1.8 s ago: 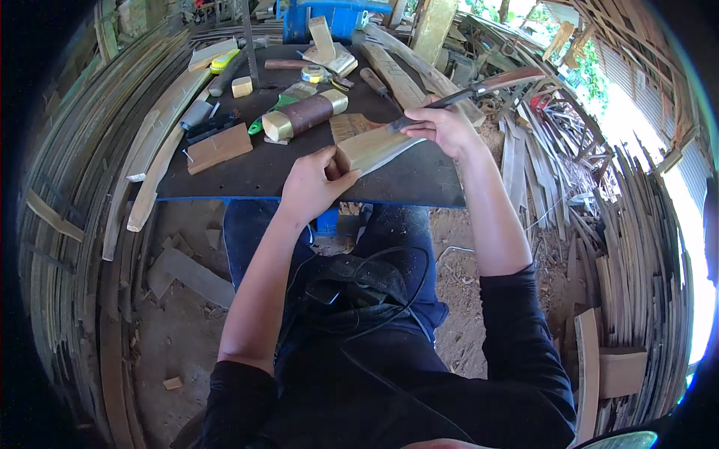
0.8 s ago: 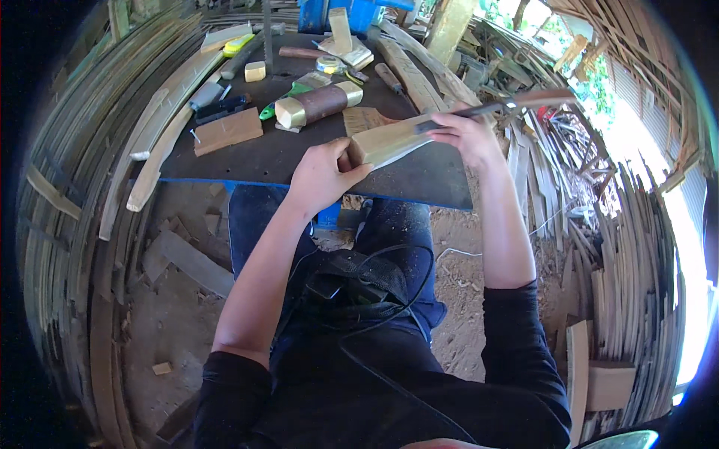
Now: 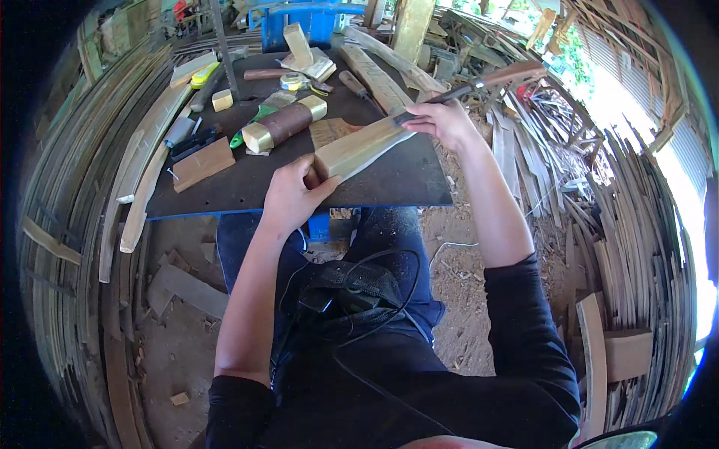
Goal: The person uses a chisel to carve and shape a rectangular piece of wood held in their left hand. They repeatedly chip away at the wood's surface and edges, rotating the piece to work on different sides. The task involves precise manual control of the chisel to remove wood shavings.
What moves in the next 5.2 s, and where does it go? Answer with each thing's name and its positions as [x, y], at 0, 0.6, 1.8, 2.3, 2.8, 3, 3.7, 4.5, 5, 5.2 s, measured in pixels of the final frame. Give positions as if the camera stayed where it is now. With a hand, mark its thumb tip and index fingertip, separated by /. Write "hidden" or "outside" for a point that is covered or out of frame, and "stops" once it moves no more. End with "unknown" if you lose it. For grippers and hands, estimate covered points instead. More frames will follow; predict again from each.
rectangular wooden workpiece: [365, 144] [378, 140] [367, 144] [371, 145] [369, 147] [354, 156] [369, 144] [352, 155] [364, 147] [372, 143]
long wooden-handled chisel: [473, 86] [492, 88] [474, 80] [471, 86] [458, 85] [414, 80] [474, 86] [434, 83] [459, 90] [488, 129]
left hand: [336, 182]/[316, 181] [341, 181]/[322, 180] [336, 183]/[317, 181] [341, 182]/[322, 180] [343, 182]/[324, 179] [340, 182]/[320, 180] [343, 183]/[323, 181] [336, 183]/[317, 182] [341, 185]/[321, 182] [322, 164]/[319, 157]
right hand: [412, 105]/[416, 107] [431, 95]/[430, 98] [412, 97]/[415, 98] [406, 102]/[408, 103] [388, 109]/[398, 110] [351, 120]/[363, 119] [412, 107]/[418, 109] [373, 122]/[383, 121] [393, 119]/[405, 120] [418, 134]/[425, 134]

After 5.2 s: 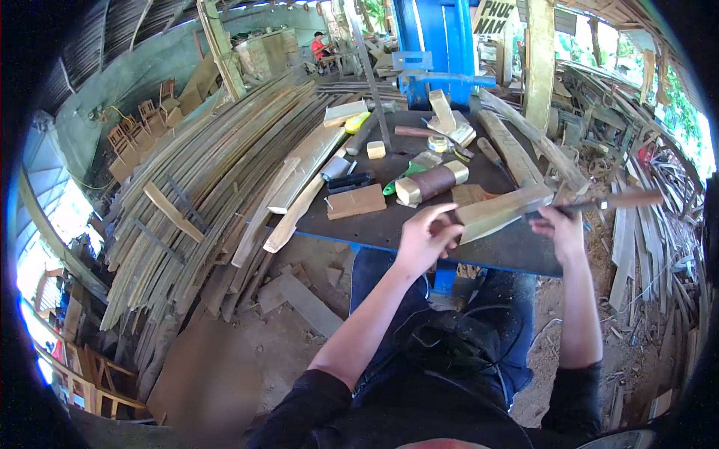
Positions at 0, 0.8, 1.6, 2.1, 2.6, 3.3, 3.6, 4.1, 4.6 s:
long wooden-handled chisel: [599, 204] [591, 248] [590, 250] [587, 252] [593, 257] [606, 271] [605, 275] [605, 276] [608, 271]
left hand: [459, 224]/[457, 218] [481, 225]/[489, 200] [465, 209]/[468, 208] [392, 172]/[406, 155] [453, 194]/[456, 181] [452, 211]/[440, 193] [458, 224]/[453, 201] [459, 249]/[463, 208] [460, 247]/[453, 199]
right hand: [540, 206]/[547, 207] [537, 226]/[544, 231] [540, 226]/[545, 230] [536, 226]/[543, 232] [546, 226]/[550, 232] [573, 224]/[578, 235] stops

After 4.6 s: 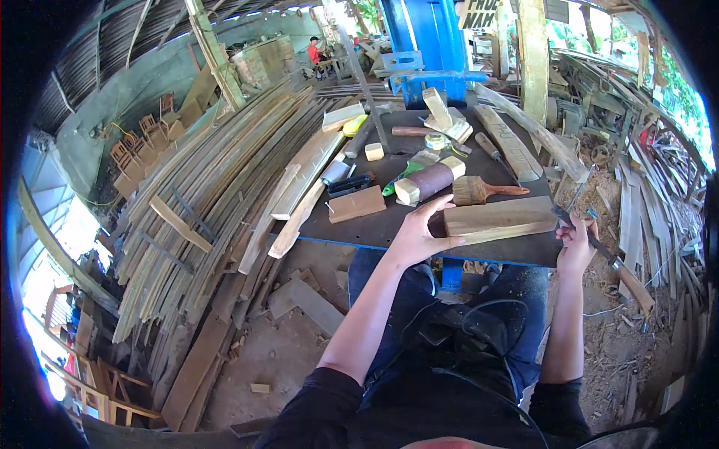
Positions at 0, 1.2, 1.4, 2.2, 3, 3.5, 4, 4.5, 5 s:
long wooden-handled chisel: [611, 258] [609, 261] [608, 256] [621, 244] [618, 245] [619, 244] [616, 244] [620, 248] [614, 242]
left hand: [461, 243]/[451, 196] [448, 236]/[440, 196] [451, 238]/[445, 200] [461, 244]/[454, 203] [460, 244]/[455, 207] stops
right hand: [576, 214]/[578, 227] [571, 210]/[571, 220] [568, 215]/[568, 227] [578, 223]/[589, 217] [579, 225]/[589, 219] [579, 226]/[586, 223] [574, 221]/[578, 222] [575, 220]/[576, 223] [566, 218]/[567, 221]

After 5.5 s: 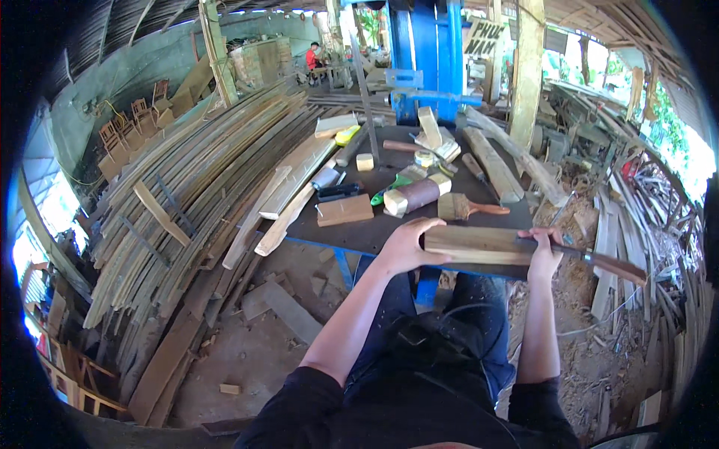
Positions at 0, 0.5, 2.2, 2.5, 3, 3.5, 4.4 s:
long wooden-handled chisel: [583, 255] [585, 269] [575, 268] [575, 272] [568, 275] [571, 275] [581, 284]
right hand: [539, 233]/[539, 236] [547, 234]/[544, 234] [540, 232]/[536, 230] [539, 234]/[534, 230] [537, 236]/[533, 233] [540, 237]/[535, 235] [546, 246]/[543, 244]

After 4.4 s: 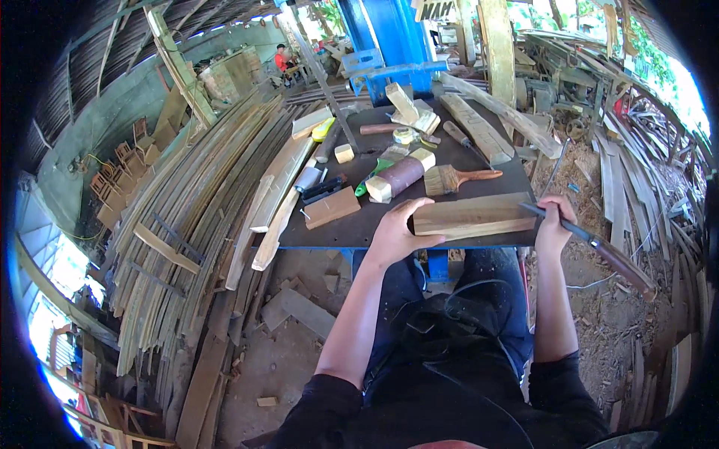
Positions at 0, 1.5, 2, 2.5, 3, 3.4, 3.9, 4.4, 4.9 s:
rectangular wooden workpiece: [474, 217] [465, 217] [476, 216] [470, 216] [468, 215] [461, 216] [454, 218] [462, 217] [464, 216]
long wooden-handled chisel: [591, 239] [567, 187] [605, 190] [580, 188] [577, 182] [566, 176] [546, 171] [539, 149] [552, 151]
right hand: [546, 204]/[542, 203] [505, 193]/[520, 205] [544, 191]/[553, 202] [522, 193]/[531, 203] [519, 196]/[528, 206] [508, 196]/[520, 208] [489, 194]/[503, 205] [489, 182]/[500, 191] [500, 178]/[512, 187]

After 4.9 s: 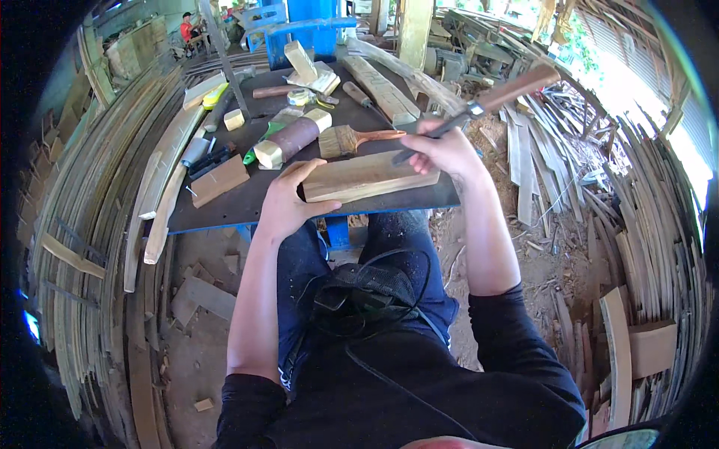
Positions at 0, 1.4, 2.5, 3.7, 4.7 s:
long wooden-handled chisel: [471, 112] [453, 104] [490, 150] [507, 160] [514, 140]
right hand: [409, 137]/[423, 146] [394, 131]/[402, 138] [420, 155]/[430, 166] [432, 158]/[438, 166] [443, 146]/[443, 147]

